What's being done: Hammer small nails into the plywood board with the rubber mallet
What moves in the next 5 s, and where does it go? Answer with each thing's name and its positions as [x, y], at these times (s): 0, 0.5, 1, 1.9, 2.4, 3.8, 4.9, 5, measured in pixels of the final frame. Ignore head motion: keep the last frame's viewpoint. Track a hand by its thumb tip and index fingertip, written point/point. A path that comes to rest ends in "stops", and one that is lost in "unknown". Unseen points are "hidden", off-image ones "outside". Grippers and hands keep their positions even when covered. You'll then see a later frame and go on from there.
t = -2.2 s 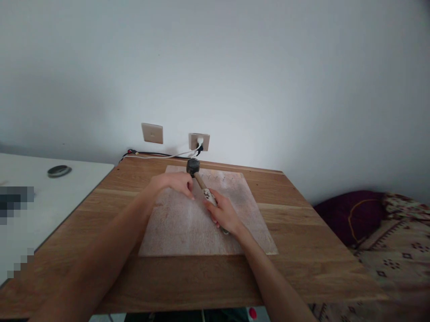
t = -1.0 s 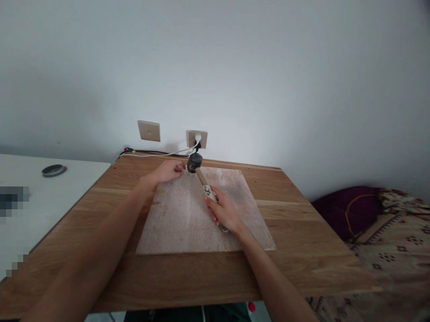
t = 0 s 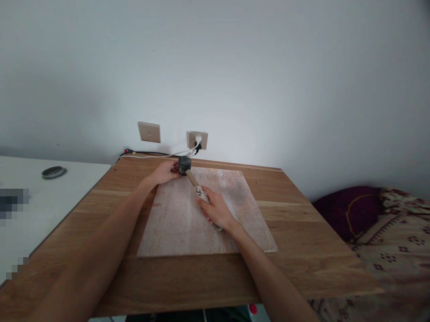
rubber mallet with black head and white handle: [198, 189] [198, 188] [231, 205] [217, 211] stops
square plywood board: [205, 203] [205, 203] [205, 203] [205, 206] [255, 209] [203, 205] stops
left hand: [182, 176]/[184, 170] [183, 176]/[184, 169] [185, 176]/[186, 169] [174, 168]/[171, 171] [218, 181]/[220, 173] [187, 163]/[185, 157] [182, 174]/[188, 171] [181, 174]/[188, 171]
right hand: [197, 199]/[194, 194] [197, 199]/[194, 192] [224, 203]/[221, 202] [228, 237]/[229, 221] [287, 239]/[285, 231] [256, 183]/[252, 176] [231, 174]/[229, 169] [230, 174]/[228, 170]

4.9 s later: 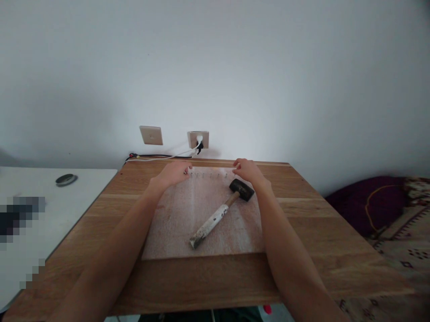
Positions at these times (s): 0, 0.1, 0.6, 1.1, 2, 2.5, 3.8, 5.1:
left hand: [186, 174]/[191, 171] [185, 174]/[191, 171] [184, 174]/[190, 174] [183, 174]/[189, 175] [190, 174]/[192, 178] [193, 170]/[193, 172] [198, 175]/[199, 178] [198, 173]/[198, 175]
right hand: [235, 171]/[233, 167] [234, 172]/[233, 168] [236, 175]/[232, 171] [233, 176]/[232, 174] [228, 171]/[225, 172] [227, 173]/[224, 175] [221, 175]/[215, 176] [212, 174]/[208, 174]

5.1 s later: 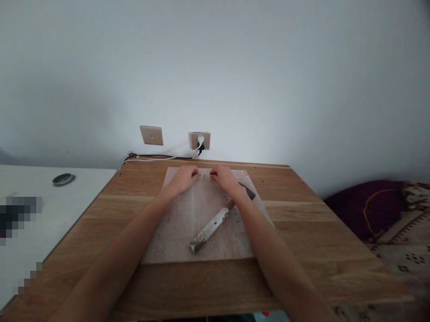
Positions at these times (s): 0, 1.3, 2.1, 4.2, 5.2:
bunch of small metal nails: [204, 177] [187, 169] [187, 172] hidden [196, 172]
left hand: [198, 175]/[198, 177] [189, 162]/[187, 162] [192, 170]/[195, 160] unknown
right hand: [212, 176]/[209, 175] [206, 176]/[203, 177] [205, 175]/[200, 175] [206, 163]/[199, 159] [201, 172]/[194, 173]

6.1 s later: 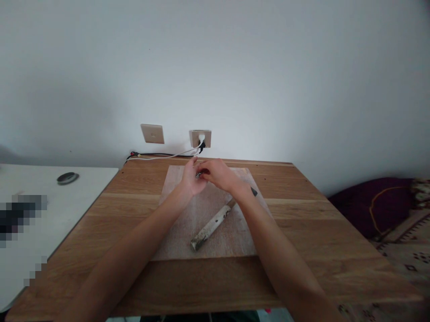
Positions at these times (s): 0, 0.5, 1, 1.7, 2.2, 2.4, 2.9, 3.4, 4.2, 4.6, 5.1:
bunch of small metal nails: [199, 175] hidden hidden hidden hidden hidden hidden [206, 188] hidden hidden hidden
right hand: [203, 175]/[192, 178] [201, 175]/[188, 169] [212, 147]/[205, 143] [214, 145]/[208, 144] [220, 141]/[215, 140] [219, 142]/[214, 140] [215, 143]/[211, 142] [214, 143]/[210, 143] stops

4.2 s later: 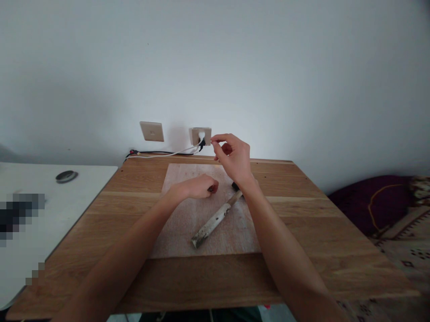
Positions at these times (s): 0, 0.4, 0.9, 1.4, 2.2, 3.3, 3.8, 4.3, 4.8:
bunch of small metal nails: hidden hidden hidden hidden [209, 188] [209, 190] [209, 191] [200, 192] [200, 192]
left hand: [207, 193]/[212, 196] [207, 193]/[212, 196] [207, 192]/[212, 195] [207, 191]/[212, 193] [208, 192]/[213, 192] [206, 192]/[210, 191] [205, 191]/[207, 193] [196, 204]/[198, 199] [181, 251]/[189, 231]

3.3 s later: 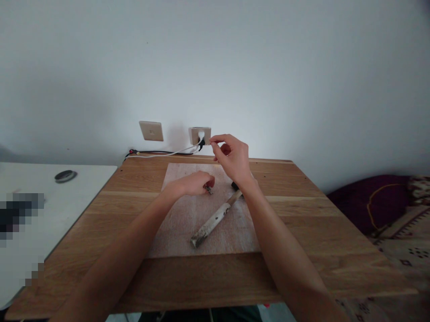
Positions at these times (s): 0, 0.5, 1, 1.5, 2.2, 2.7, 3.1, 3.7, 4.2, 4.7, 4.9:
rubber mallet with black head and white handle: [224, 208] [224, 208] [224, 208] [224, 208] [224, 208] [224, 208] [224, 208] [224, 208] [224, 208] [224, 208] [217, 213]
square plywood board: [209, 202] [209, 202] [209, 202] [209, 202] [193, 207] [158, 200] [153, 199] [189, 202] [202, 207] stops
bunch of small metal nails: [209, 190] [209, 191] [200, 193] stops
left hand: [206, 192]/[210, 190] [204, 190]/[207, 192] [195, 203]/[198, 198] [181, 250]/[189, 231] [161, 260]/[164, 235] [119, 254]/[126, 227] [103, 250]/[114, 223] [157, 250]/[161, 229] [175, 254]/[178, 237] [172, 202]/[177, 192] [173, 198]/[180, 195]
right hand: [212, 143]/[207, 142] [213, 143]/[208, 142] [217, 141]/[213, 141] [219, 141]/[216, 142] [241, 205]/[237, 198] [211, 246]/[206, 225] [196, 248]/[193, 230] [242, 247]/[238, 228] [263, 241]/[257, 229] [220, 227]/[215, 212] [211, 221]/[208, 216]

